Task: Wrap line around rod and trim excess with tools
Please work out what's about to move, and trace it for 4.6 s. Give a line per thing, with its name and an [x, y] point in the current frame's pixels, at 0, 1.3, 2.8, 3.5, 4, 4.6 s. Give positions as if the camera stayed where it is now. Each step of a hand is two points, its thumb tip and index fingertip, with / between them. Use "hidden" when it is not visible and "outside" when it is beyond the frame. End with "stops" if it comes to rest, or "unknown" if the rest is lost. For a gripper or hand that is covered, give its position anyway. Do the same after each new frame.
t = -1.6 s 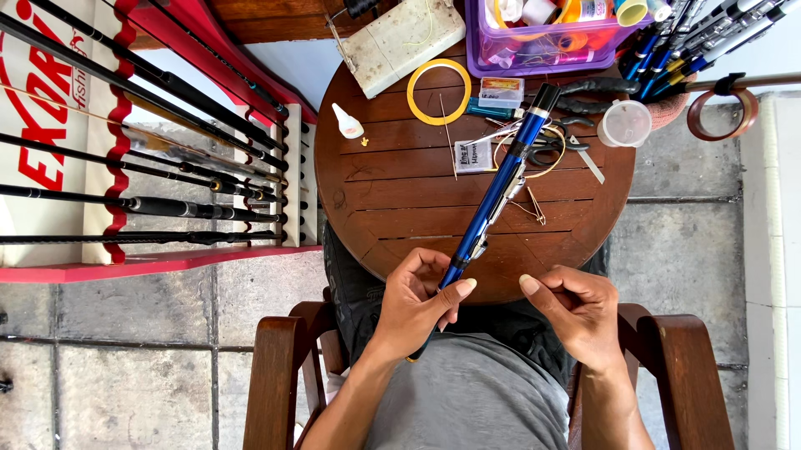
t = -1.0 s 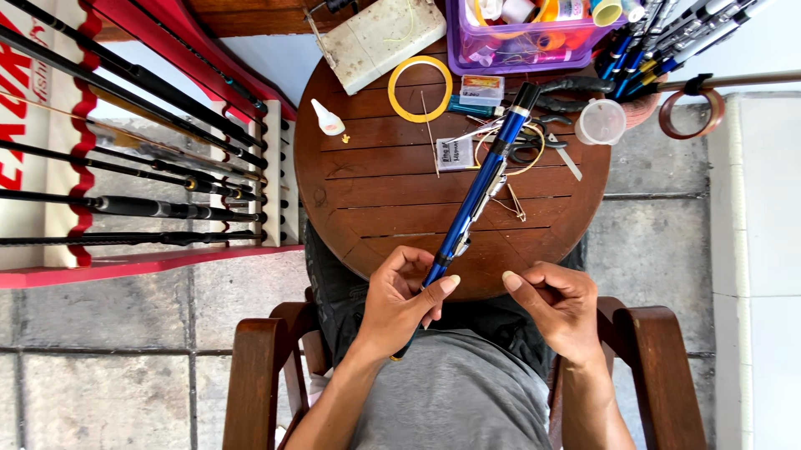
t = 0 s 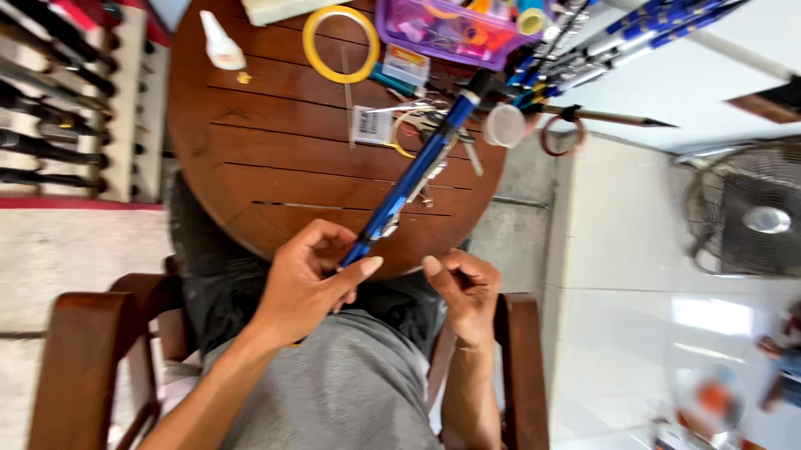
blue telescopic fishing rod: [393, 206] [403, 181] [402, 180] [396, 186] [395, 182] [385, 138]
left hand: [372, 264]/[358, 245] [352, 247]/[369, 246] [369, 266]/[361, 246] [372, 265]/[361, 243] [354, 248]/[365, 246] [361, 215]/[348, 198]
right hand: [429, 261]/[437, 280] [428, 260]/[436, 281] [429, 260]/[437, 282] [428, 261]/[435, 282] [434, 258]/[440, 279] [429, 241]/[435, 261]

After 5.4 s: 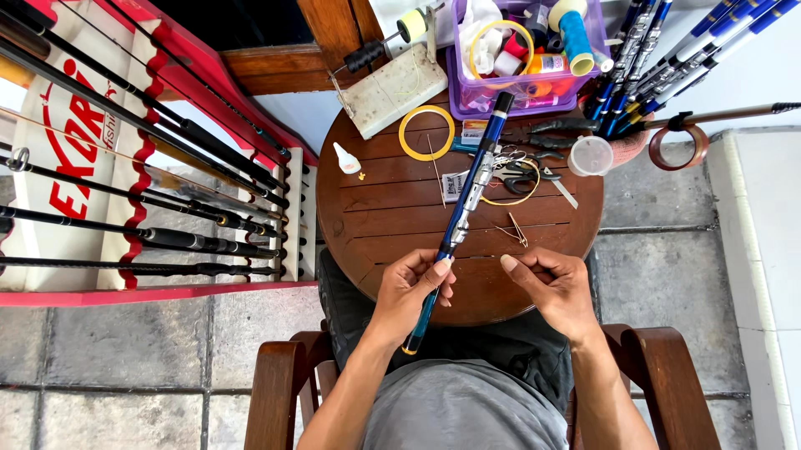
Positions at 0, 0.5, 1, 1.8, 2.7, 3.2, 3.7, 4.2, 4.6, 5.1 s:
blue telescopic fishing rod: [458, 222] [452, 222] [460, 234] [469, 228] [466, 221] [466, 224] [474, 229] [473, 233] [482, 234] [487, 232]
left hand: [447, 264]/[451, 260] [447, 270]/[441, 263] [438, 271]/[463, 270] [470, 279]/[459, 263] [447, 267]/[456, 260] [441, 266]/[461, 266] [459, 281]/[462, 278] [472, 287]/[464, 271] [465, 284]/[471, 280] [469, 290]/[458, 259]
right hand: [506, 261]/[512, 279] [506, 269]/[514, 289] [504, 270]/[525, 299] [494, 262]/[503, 284] [497, 287]/[508, 312] [499, 290]/[513, 318] [509, 278]/[522, 303] [498, 273]/[507, 297] stops

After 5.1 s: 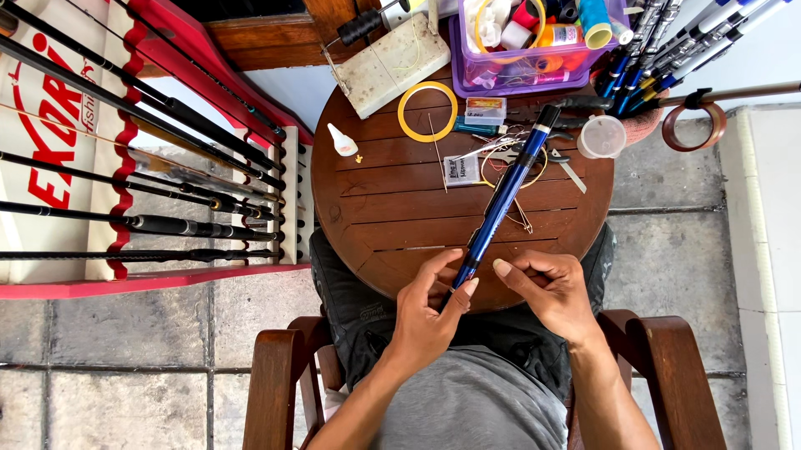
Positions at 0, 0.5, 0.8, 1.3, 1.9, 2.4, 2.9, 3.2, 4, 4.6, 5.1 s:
blue telescopic fishing rod: [491, 222] [480, 221] [484, 224] [447, 215] [445, 215] [443, 214] [441, 215] [435, 216] [427, 213] [412, 207] [410, 203]
short orange thread: hidden hidden hidden hidden hidden hidden hidden [522, 160] [508, 282] [499, 259] [506, 239]
left hand: [471, 284]/[460, 251] [461, 284]/[458, 256] [457, 294]/[455, 267] [434, 282]/[428, 258] [434, 281]/[427, 254] [434, 281]/[425, 255] [430, 282]/[423, 256] [427, 284]/[418, 258] [420, 280]/[412, 256] [410, 269]/[403, 244] [409, 267]/[401, 243]
right hand: [498, 264]/[506, 289] [488, 270]/[511, 298] [502, 244]/[475, 273] [493, 192]/[495, 184] [489, 155]/[491, 144] [484, 147]/[487, 146] [532, 138]/[532, 141] [571, 176]/[569, 182] [612, 307]/[611, 306] [581, 220]/[582, 216] [594, 207]/[602, 201]

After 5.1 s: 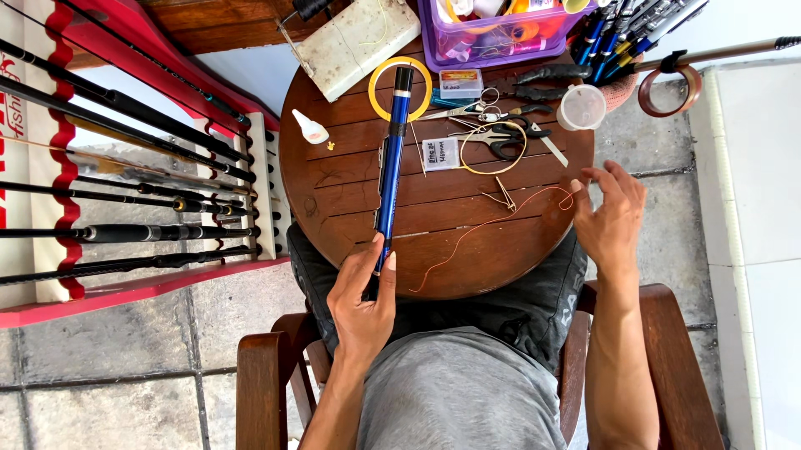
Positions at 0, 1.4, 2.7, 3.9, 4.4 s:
blue telescopic fishing rod: [387, 191] [392, 195] [391, 198] [495, 239] [442, 192]
short orange thread: [491, 222] [491, 225] [528, 217] hidden [373, 269]
left hand: [391, 259]/[380, 235] [396, 262]/[387, 236] [395, 267]/[385, 245] [463, 323]/[459, 293] [467, 288]/[425, 237]
right hand: [575, 180]/[583, 172] [521, 216]/[523, 212] [567, 204]/[573, 179] [376, 259]/[371, 252] [463, 288]/[468, 276]

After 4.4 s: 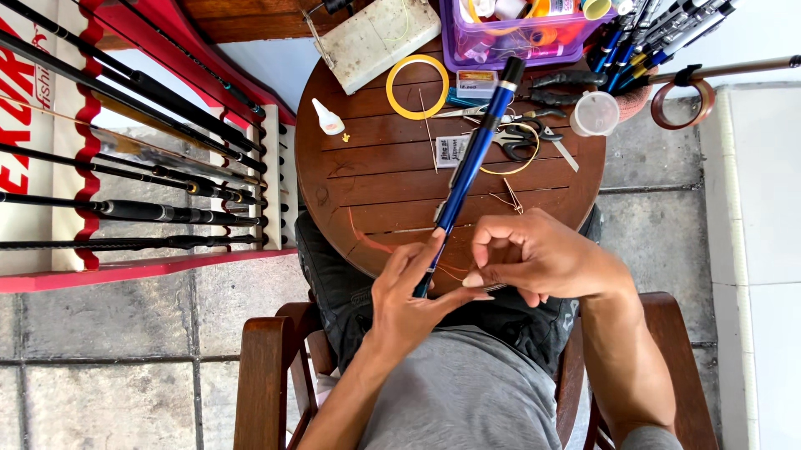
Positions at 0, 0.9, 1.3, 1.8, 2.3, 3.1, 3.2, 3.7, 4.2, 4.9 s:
blue telescopic fishing rod: [459, 188] [468, 178] [480, 181] [488, 191] [433, 185] [434, 182] [442, 183] [447, 202] [455, 209] [456, 210]
short orange thread: [394, 251] [392, 248] [388, 253] [450, 236] [405, 227] [410, 245] [415, 246] [418, 261] [421, 276] [439, 250]
left hand: [478, 283]/[440, 230] [441, 251]/[448, 225] [443, 254]/[461, 230] [445, 271]/[457, 246] [412, 261]/[407, 236] [417, 263]/[399, 220] [423, 264]/[404, 225] [430, 264]/[437, 259] [450, 274]/[434, 261] [452, 274]/[442, 263]
right hand: [474, 282]/[480, 271] [476, 224]/[487, 224] [467, 211]/[468, 228] [498, 192]/[450, 182] [464, 267]/[451, 265] [539, 274]/[561, 301] [536, 266]/[557, 292] [528, 263]/[557, 290] [527, 263]/[561, 290] [521, 268]/[539, 292]

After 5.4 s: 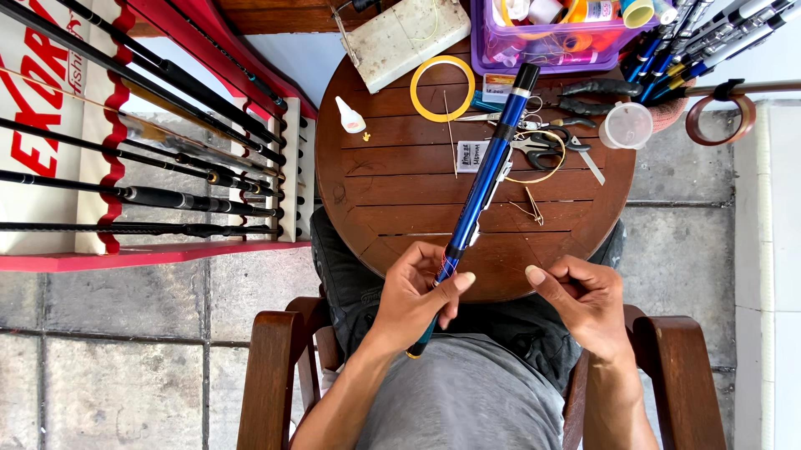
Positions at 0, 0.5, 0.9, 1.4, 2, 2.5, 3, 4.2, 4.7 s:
blue telescopic fishing rod: [472, 210] [472, 220] [478, 218] [464, 222] [478, 226] [470, 225] [475, 224] [463, 223] [467, 233]
short orange thread: [447, 269] [453, 262] [458, 256] [445, 264] [466, 272] [454, 255] [450, 276] [449, 253] [442, 301]
left hand: [466, 280]/[456, 261] [455, 267]/[464, 253] [454, 268]/[474, 266] [455, 271]/[460, 271] [455, 273]/[469, 276] [459, 278]/[463, 276] [470, 283]/[450, 277] [464, 277]/[454, 266] [447, 268]/[469, 276]
right hand: [530, 274]/[544, 297] [525, 270]/[541, 295] [525, 271]/[539, 295] [531, 272]/[555, 303] [526, 273]/[553, 304] [530, 273]/[559, 305] [523, 274]/[554, 306] [532, 275]/[553, 302] [521, 277]/[549, 308]

